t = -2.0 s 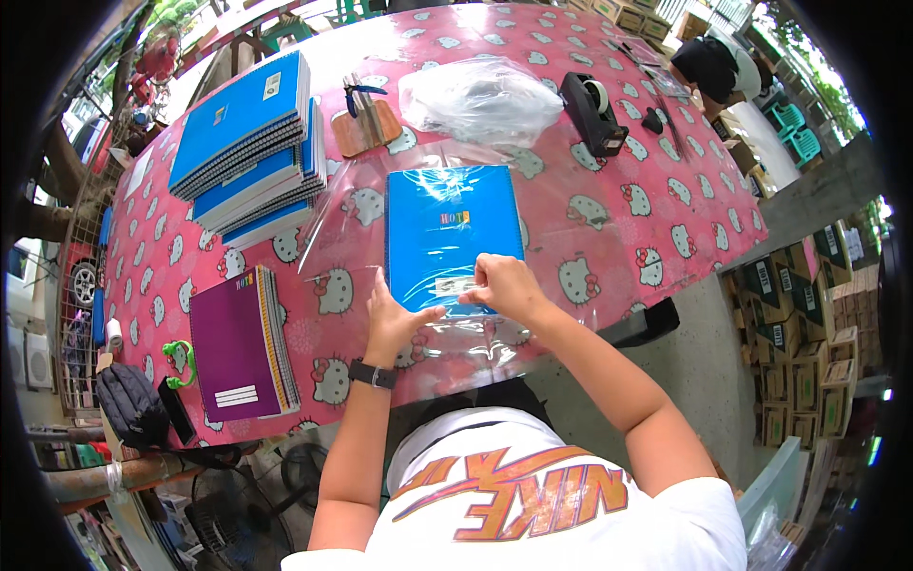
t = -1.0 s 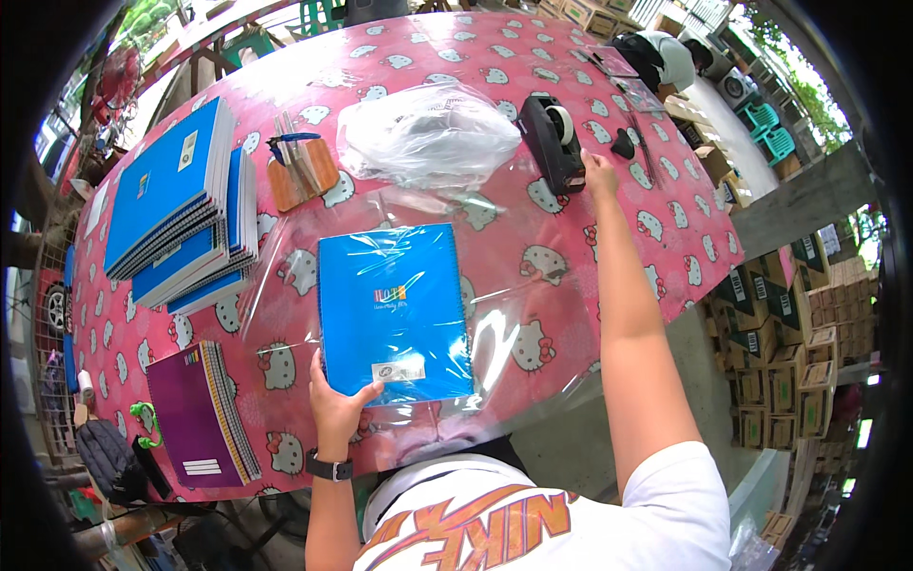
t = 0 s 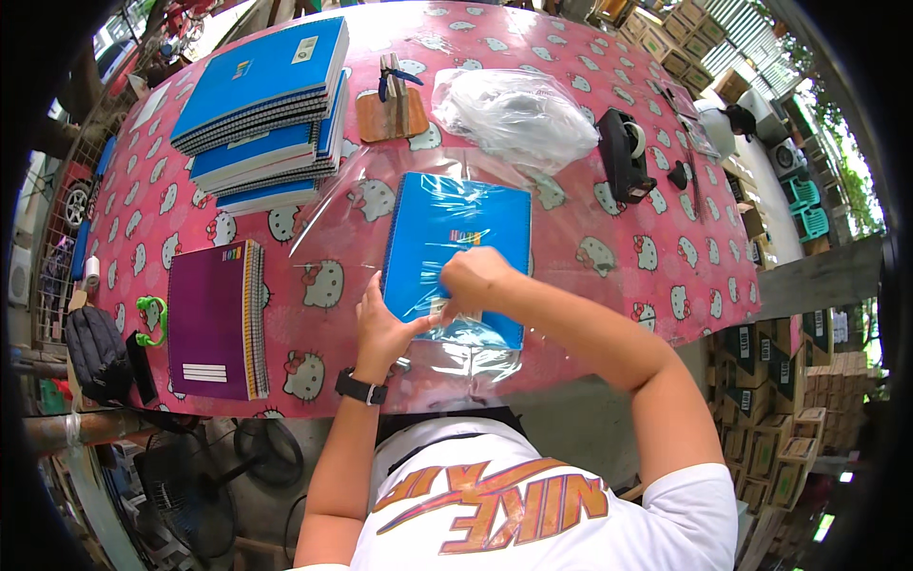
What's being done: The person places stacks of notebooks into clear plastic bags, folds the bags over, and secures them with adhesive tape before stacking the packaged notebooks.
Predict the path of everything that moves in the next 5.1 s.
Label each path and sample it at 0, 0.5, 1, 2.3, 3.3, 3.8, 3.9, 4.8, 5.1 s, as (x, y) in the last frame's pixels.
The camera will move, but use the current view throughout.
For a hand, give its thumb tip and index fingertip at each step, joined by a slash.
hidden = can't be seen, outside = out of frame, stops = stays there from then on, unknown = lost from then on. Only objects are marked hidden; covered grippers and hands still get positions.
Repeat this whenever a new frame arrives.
plastic-wrapped bundle of spiral notebooks: (459, 257) (463, 258) (489, 237) (700, 292) (711, 293) stops
stack of spiral notebooks with purple and blue covers: (217, 320) (217, 320) (217, 320) (217, 320) (207, 324) (340, 364) (401, 292) (489, 273) (495, 286)
left hand: (433, 321)/(375, 274) (430, 318)/(375, 255) (464, 263)/(490, 265) (468, 286)/(464, 260) (174, 330)/(181, 336) (237, 320)/(270, 297) (282, 288)/(311, 264) (420, 306)/(406, 256) (436, 326)/(427, 294)
right hand: (450, 324)/(462, 299) (519, 259)/(552, 233) (620, 328)/(612, 283) (727, 319)/(742, 319) (206, 316)/(235, 290) (422, 370)/(337, 414) (544, 294)/(574, 189) (531, 314)/(554, 250) (528, 334)/(544, 277)

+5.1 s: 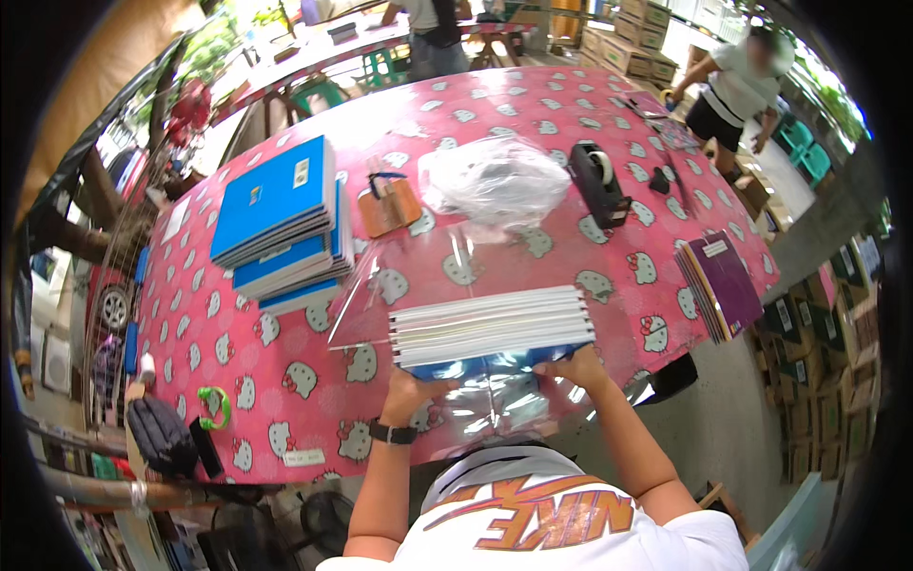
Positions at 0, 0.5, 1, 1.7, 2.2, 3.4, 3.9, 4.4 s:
stack of spiral notebooks with purple and blue covers: (491, 337) (491, 340) (481, 319) (480, 317) (481, 316) (494, 309) (494, 309) (481, 316)
clear plastic wrapping sheet: (485, 393) (485, 393) (485, 393) (485, 393) (524, 335) (580, 318) (509, 325) (476, 339)
left hand: (452, 380)/(440, 355) (460, 377)/(442, 354) (447, 316)/(416, 330) (434, 311)/(417, 326) (411, 307)/(423, 318) (591, 241)/(585, 217) (437, 225)/(416, 213) (473, 340)/(405, 328)
right hand: (533, 371)/(541, 319) (523, 371)/(530, 336) (507, 316)/(524, 307) (604, 308)/(614, 309) (606, 319)/(618, 306) (625, 367)/(634, 342) (551, 408)/(537, 397) (519, 322)/(516, 307)

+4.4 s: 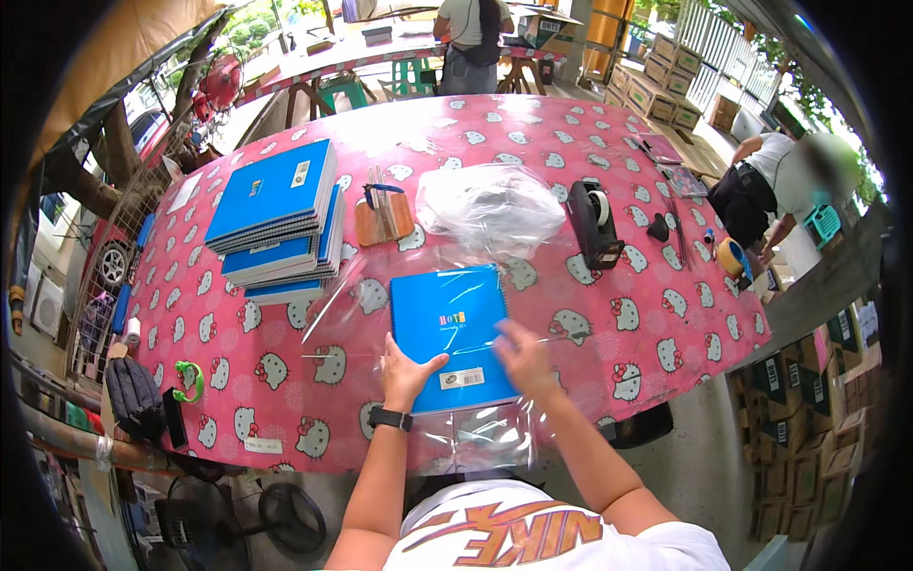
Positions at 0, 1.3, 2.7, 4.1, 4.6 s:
clear plastic wrapping sheet: (449, 360) (445, 355) (450, 362) (418, 332) (418, 335)
left hand: (447, 360)/(384, 336) (389, 339)/(388, 330) (393, 335)/(399, 332) (336, 337)/(326, 326) (331, 336)/(322, 327)
right hand: (493, 351)/(494, 335) (470, 344)/(513, 321) (472, 344)/(521, 330) (445, 349)/(474, 317) unknown

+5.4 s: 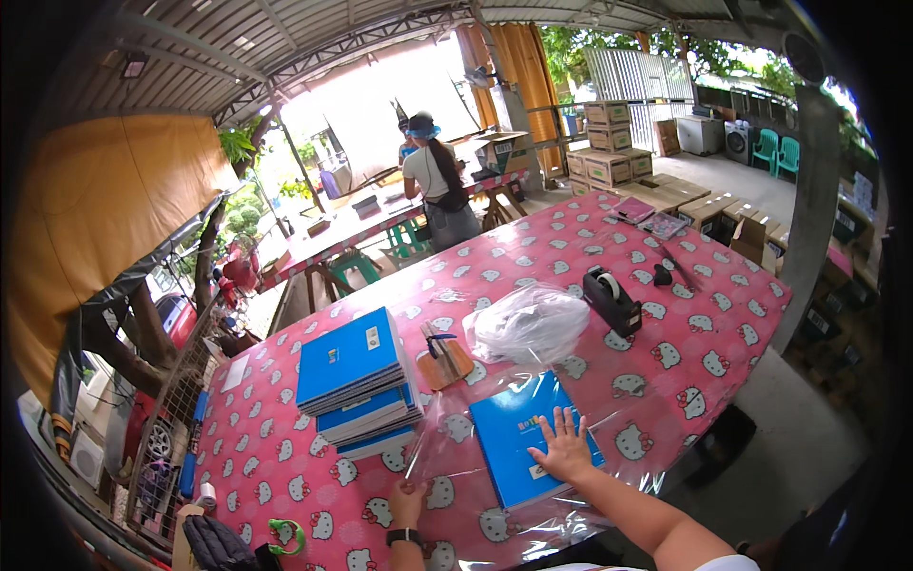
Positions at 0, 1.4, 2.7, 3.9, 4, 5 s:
clear plastic wrapping sheet: (499, 454) (533, 458) (541, 453) stops
left hand: (422, 483)/(409, 481) (472, 429)/(464, 430) (504, 457)/(494, 430) (550, 449)/(531, 413) stops
right hand: (530, 450)/(543, 416) (539, 438)/(546, 441) (570, 469)/(535, 454) (597, 453)/(575, 409) (604, 410)/(595, 378) (652, 324)/(654, 327)

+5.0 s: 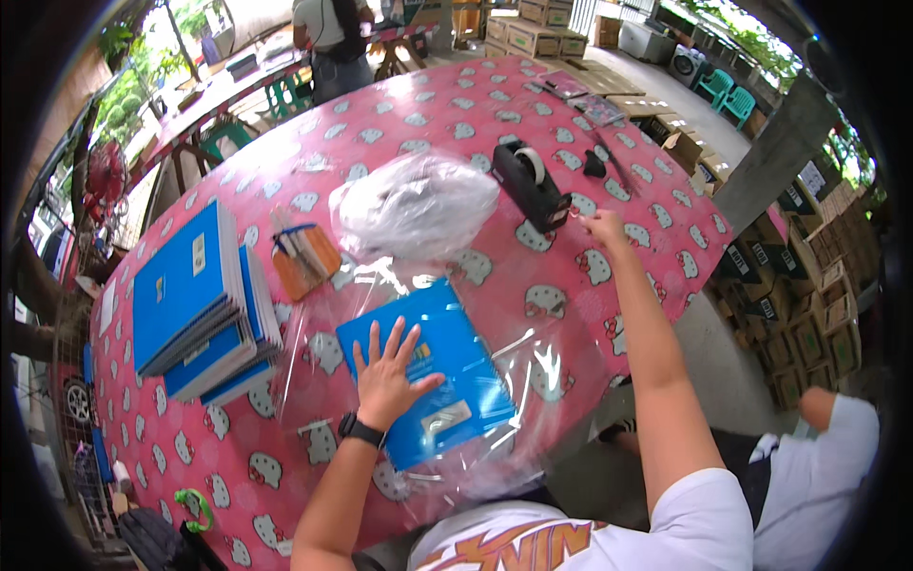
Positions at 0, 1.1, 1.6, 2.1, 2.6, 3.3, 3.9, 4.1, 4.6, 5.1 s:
stack of spiral notebooks with purple and blue covers: (425, 373) (416, 367) (401, 318) (425, 363) (426, 388) (451, 383) (440, 377) (413, 366) (421, 368) (420, 375)
clear plastic wrapping sheet: (434, 393) (431, 399) (397, 294) (418, 341) (411, 340) (452, 313) (433, 352) (411, 346) (416, 353) (420, 359)
left hand: (448, 381)/(418, 329) (342, 435)/(330, 394) (362, 345)/(323, 311) (366, 385)/(289, 316) (322, 395)/(301, 377) (378, 401)/(380, 389) (404, 438)/(398, 434) (354, 419)/(338, 381) (409, 458)/(370, 365) (406, 472)/(378, 376)
right hand: (581, 223)/(583, 226) (524, 364)/(501, 329) (463, 307)/(468, 227) (499, 335)/(493, 245) (549, 245)/(529, 181) (500, 150)/(508, 177) (490, 378)/(463, 324) (483, 380)/(442, 335) (519, 401)/(455, 366) (520, 414)/(443, 384)

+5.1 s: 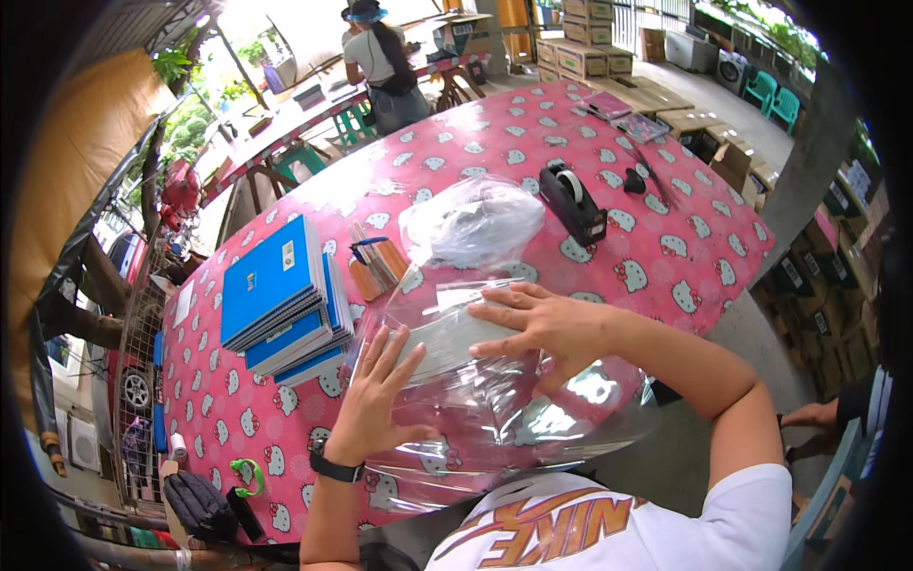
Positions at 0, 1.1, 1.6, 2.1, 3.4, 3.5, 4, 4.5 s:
stack of spiral notebooks with purple and blue covers: (456, 350) (468, 343) (474, 344) (464, 357) stops
clear plastic wrapping sheet: (456, 335) (469, 333) (474, 335) (460, 346) (451, 325) (451, 318) (452, 299) (454, 304)
strip of clear tape: hidden (582, 209) (575, 227) (459, 324) hidden hidden hidden hidden
left hand: (439, 431)/(423, 346) (443, 429)/(456, 355) (447, 426)/(457, 349) (442, 419)/(460, 339) (410, 367)/(406, 300) (399, 348)/(402, 289) (442, 295)/(444, 275) (450, 277)/(450, 271)
right hand: (540, 389)/(473, 354) (581, 208)/(592, 212) (568, 220)/(576, 231) (466, 334)/(493, 299) (466, 306)/(457, 293) (467, 290)/(461, 278) (459, 258)/(466, 246) (463, 248)/(443, 217)

